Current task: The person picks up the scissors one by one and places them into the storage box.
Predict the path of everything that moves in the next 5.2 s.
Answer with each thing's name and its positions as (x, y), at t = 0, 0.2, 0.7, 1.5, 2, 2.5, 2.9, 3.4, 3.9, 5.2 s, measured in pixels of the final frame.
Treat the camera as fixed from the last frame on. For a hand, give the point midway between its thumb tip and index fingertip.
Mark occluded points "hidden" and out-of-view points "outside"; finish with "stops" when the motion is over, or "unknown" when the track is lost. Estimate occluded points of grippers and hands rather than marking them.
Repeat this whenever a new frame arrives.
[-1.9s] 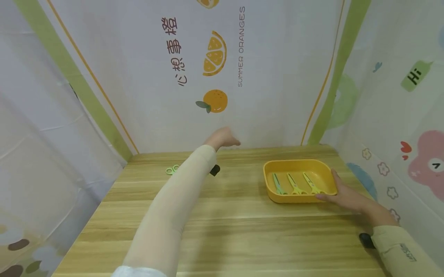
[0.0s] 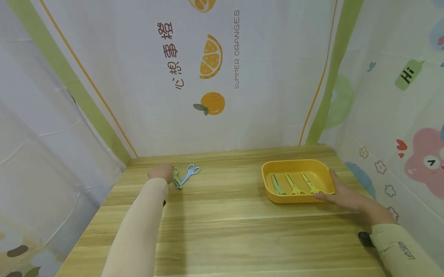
light green scissors: (176, 178) (176, 178) (172, 184) (175, 194) (175, 194) (175, 193) (175, 193) (178, 188) (180, 185) (203, 175)
left hand: (166, 175) (166, 179) (160, 188) (169, 206) (172, 207) (172, 209) (172, 207) (175, 199) (177, 194) (201, 184)

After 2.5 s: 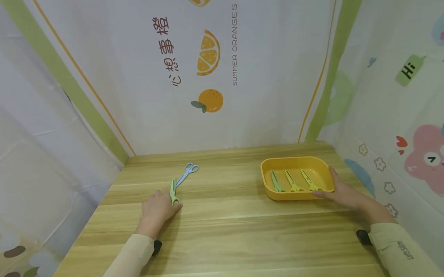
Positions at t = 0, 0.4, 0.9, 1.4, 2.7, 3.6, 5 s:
light green scissors: (173, 192) (173, 193) (176, 188) (178, 184) (202, 174) (225, 170) hidden
left hand: (170, 208) (170, 207) (173, 198) (175, 193) (199, 183) (223, 181) (280, 169)

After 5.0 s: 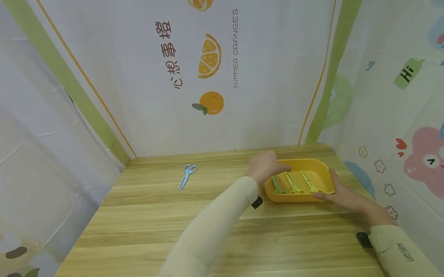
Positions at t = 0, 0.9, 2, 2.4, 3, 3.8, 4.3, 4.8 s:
blue scissors: (187, 175) (187, 175) (187, 175) (187, 175) (187, 175) (190, 174) (186, 185) (185, 189)
left hand: (280, 171) (288, 180) (235, 153) (212, 153) (188, 170) (180, 181) (180, 178) (190, 188)

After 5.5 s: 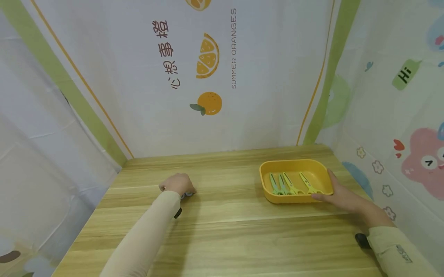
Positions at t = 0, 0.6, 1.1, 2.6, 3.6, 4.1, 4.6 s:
blue scissors: (185, 194) (184, 185) (200, 174) (272, 165) (297, 182) (301, 187) (297, 186)
left hand: (188, 193) (189, 182) (202, 172) (278, 162) (302, 181) (305, 182) (297, 170)

